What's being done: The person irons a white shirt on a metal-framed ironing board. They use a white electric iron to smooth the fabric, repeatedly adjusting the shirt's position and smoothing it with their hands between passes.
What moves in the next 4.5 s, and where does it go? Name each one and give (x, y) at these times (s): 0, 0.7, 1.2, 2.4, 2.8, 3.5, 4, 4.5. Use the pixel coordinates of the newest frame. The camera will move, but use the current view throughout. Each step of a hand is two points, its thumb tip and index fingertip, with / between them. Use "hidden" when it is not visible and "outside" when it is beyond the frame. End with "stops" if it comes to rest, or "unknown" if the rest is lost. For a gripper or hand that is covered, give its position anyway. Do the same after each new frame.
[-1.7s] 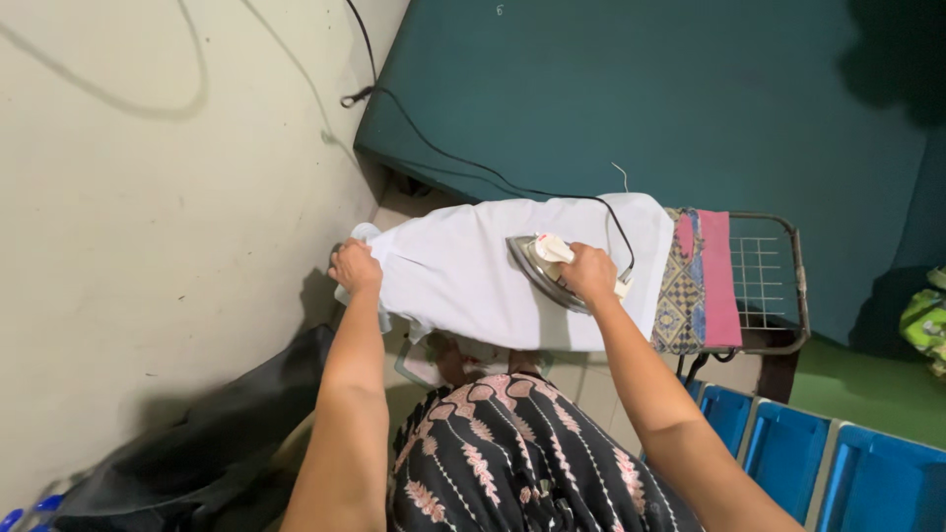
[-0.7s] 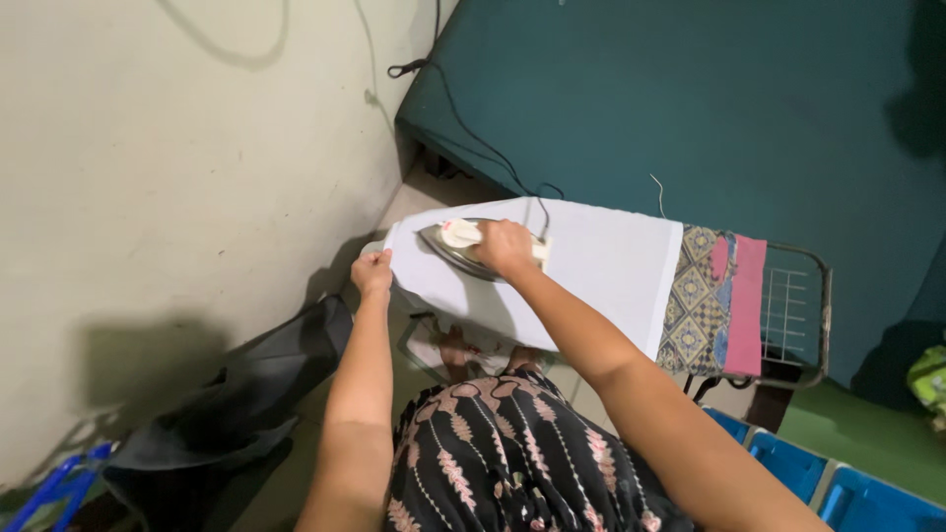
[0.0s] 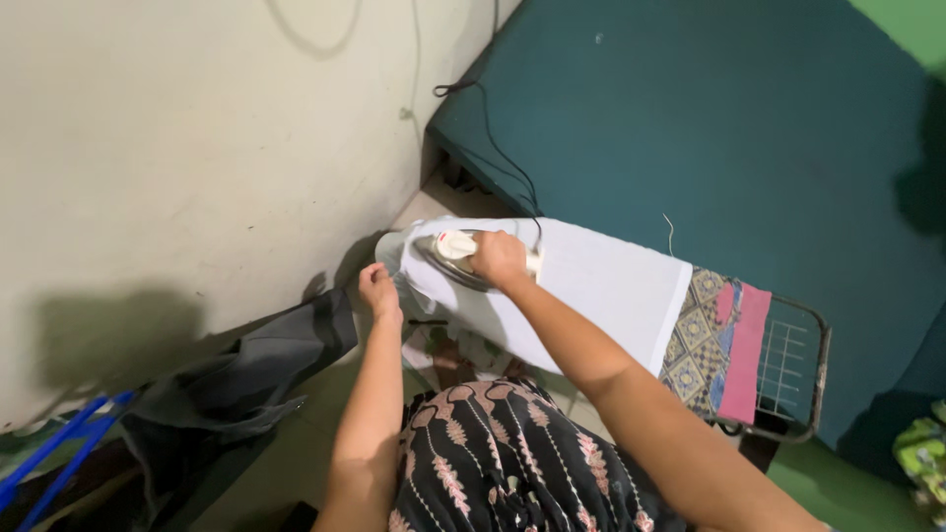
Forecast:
white electric iron: (471, 259) (512, 265) (560, 281) (483, 275) (453, 256) (560, 286) (550, 305) (565, 259)
white shirt: (550, 290) (575, 293) (546, 299) (553, 289) (553, 290) (523, 283) stops
left hand: (381, 265)/(381, 259) (442, 243)/(443, 240) (538, 269)/(536, 243) (406, 267)/(394, 248) (406, 266)/(396, 250) (555, 280)/(558, 278) (536, 302)/(536, 291) (514, 311)/(509, 264)
right hand: (474, 254)/(474, 247) (514, 260)/(516, 252) (566, 274)/(568, 272) (463, 271)/(482, 281) (428, 246)/(454, 255) (566, 257)/(557, 279) (569, 276)/(550, 299) (581, 222)/(569, 246)

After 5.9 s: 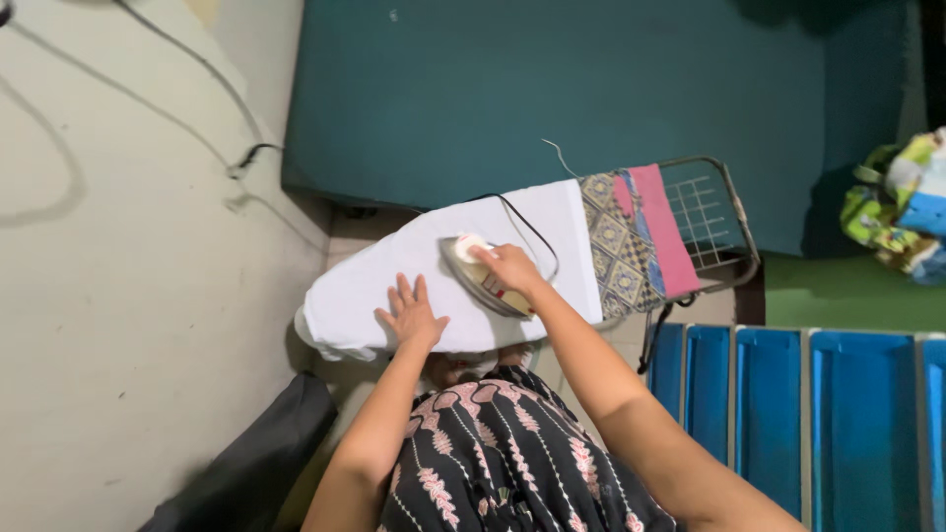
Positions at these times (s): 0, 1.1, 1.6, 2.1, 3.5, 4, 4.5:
white electric iron: (488, 275) (559, 236) (587, 296) (579, 229) (355, 282) (475, 248) (581, 228)
left hand: (447, 320)/(418, 276) (479, 329)/(463, 276) (481, 325)/(464, 273) (480, 328)/(464, 275) (388, 343)/(392, 341) (436, 313)/(442, 310) (516, 296)/(519, 292)
right hand: (473, 251)/(486, 270) (568, 195)/(562, 224) (599, 265)/(593, 290) (586, 191)/(579, 223) (358, 289)/(359, 276) (464, 247)/(470, 236) (568, 220)/(576, 212)

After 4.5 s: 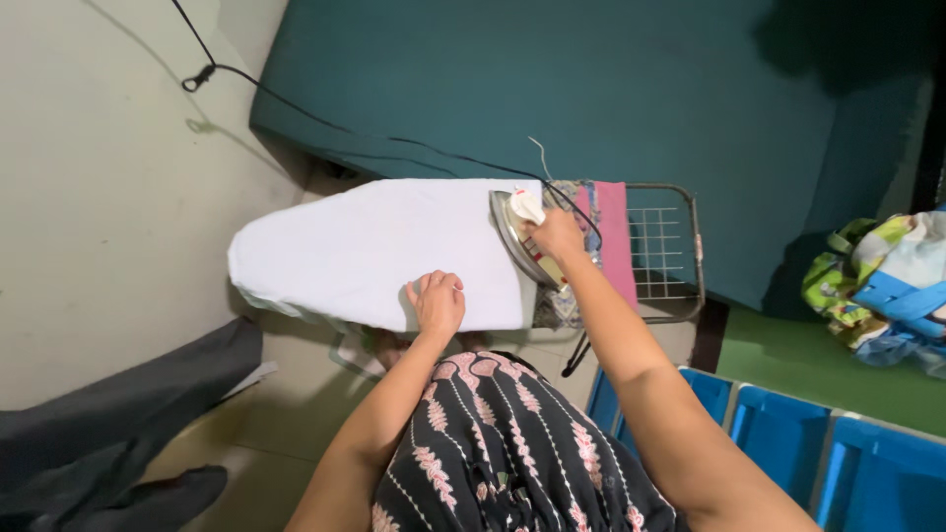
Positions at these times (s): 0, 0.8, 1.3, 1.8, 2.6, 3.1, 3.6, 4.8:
white electric iron: (532, 238) (611, 217) (611, 217) (619, 216) (539, 236) (458, 251) (448, 254) (324, 249)
white shirt: (393, 251) (391, 251) (402, 256) (419, 245) (433, 246) (413, 258) (408, 263) (422, 259)
left hand: (455, 294)/(459, 290) (521, 290)/(515, 283) (570, 340)/(564, 338) (454, 261)/(453, 254) (391, 256)/(371, 232) (284, 245)/(270, 242) (275, 286)/(268, 290) (267, 272)/(262, 262)
right hand: (522, 228)/(532, 221) (550, 242)/(559, 228) (536, 203)/(529, 197) (592, 216)/(598, 186) (537, 221)/(550, 210) (455, 243)/(460, 230) (453, 248)/(456, 235) (338, 244)/(338, 238)

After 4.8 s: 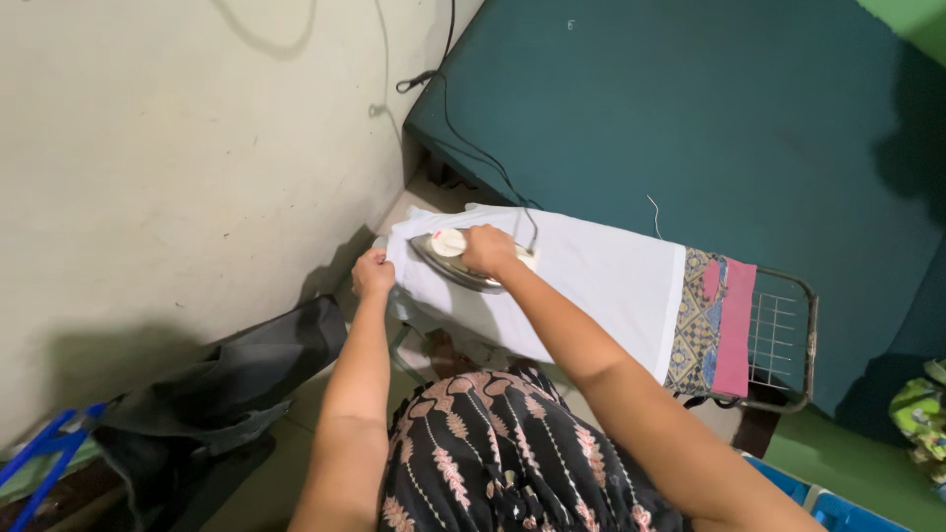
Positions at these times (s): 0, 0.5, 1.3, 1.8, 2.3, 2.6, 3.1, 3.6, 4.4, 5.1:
white electric iron: (466, 256) (547, 279) (510, 261) (435, 246) (471, 244) (537, 263) (566, 313) (451, 285) (509, 281) (426, 257)
white shirt: (544, 288) (519, 290) (519, 299) (521, 291) stops
left hand: (388, 262)/(386, 253) (396, 230)/(389, 234) (391, 242)/(386, 249) (364, 254)/(362, 247) (351, 265)/(349, 256) (429, 277)/(420, 256) (458, 287)/(445, 257) (379, 301)/(375, 294) (452, 308)/(438, 277) (411, 310)/(412, 294)
right hand: (471, 254)/(469, 249) (546, 276)/(546, 267) (513, 261)/(510, 250) (443, 248)/(437, 243) (477, 241)/(476, 230) (541, 250)/(538, 242) (553, 316)/(562, 307) (435, 289)/(449, 273) (497, 251)/(518, 272) (401, 236)/(427, 252)

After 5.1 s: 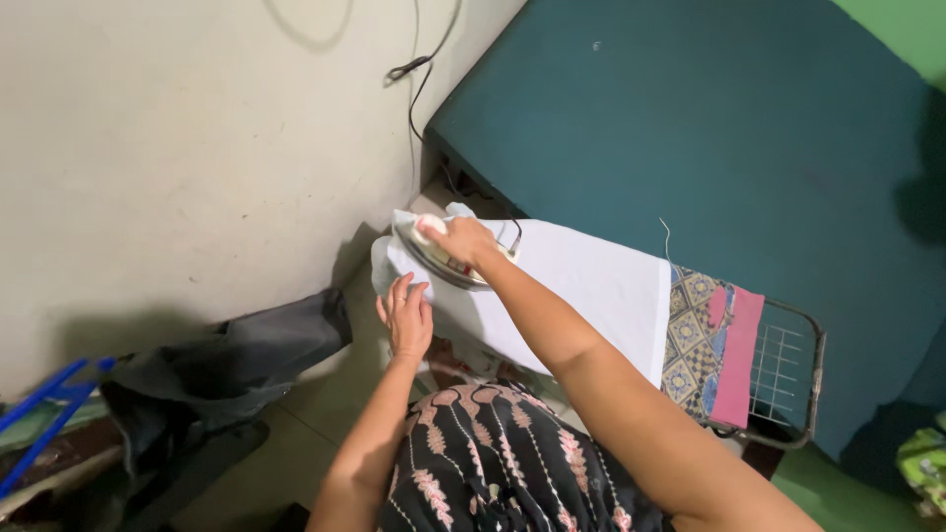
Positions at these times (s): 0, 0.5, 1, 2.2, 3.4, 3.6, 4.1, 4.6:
white electric iron: (445, 250) (553, 280) (631, 314) (540, 283) (523, 250) (521, 281) (549, 268) (561, 275)
left hand: (423, 302)/(426, 287) (487, 305)/(484, 278) (496, 311)/(489, 279) (540, 286)/(546, 287) (535, 223)/(528, 234) (532, 262)/(527, 269) (562, 244)/(554, 250) (575, 251)/(568, 256)
right hand: (422, 228)/(445, 246) (544, 241)/(556, 272) (629, 279)/(633, 309) (548, 247)/(540, 277) (607, 353)/(625, 327) (610, 359)/(622, 328) (613, 358)/(623, 327) (619, 359)/(623, 326)

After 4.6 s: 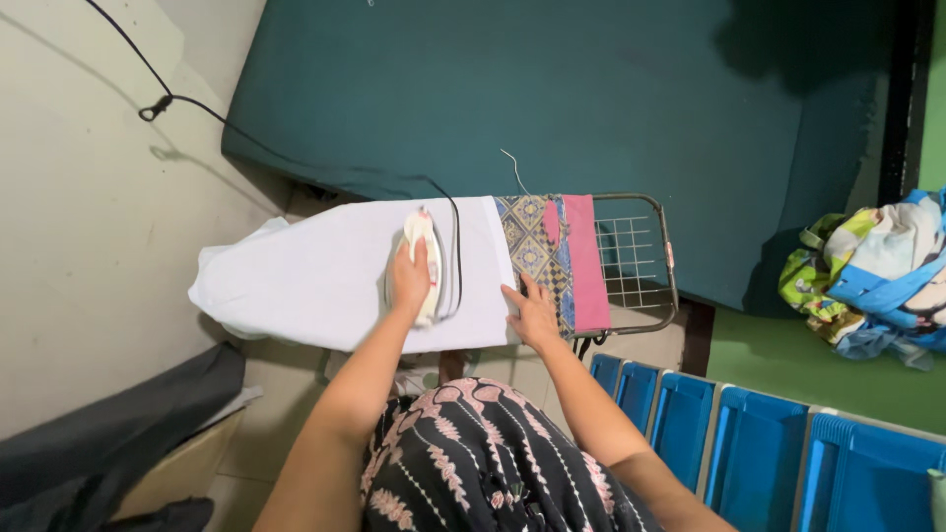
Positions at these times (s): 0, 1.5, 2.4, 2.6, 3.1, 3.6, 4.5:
white electric iron: (418, 269) (457, 295) (476, 247) (485, 258) (491, 300) (489, 239) (428, 256)
left hand: (420, 241)/(420, 245) (463, 272)/(464, 280) (421, 290)/(415, 278) (418, 322)/(401, 291) (424, 333)/(404, 293) (425, 342)/(407, 300) (369, 337)/(347, 302)
right hand: (511, 322)/(504, 289) (515, 317)/(514, 278) (476, 220)/(481, 221) (485, 238)/(482, 240) (491, 282)/(501, 250) (488, 217)/(497, 185) (427, 233)/(433, 201)

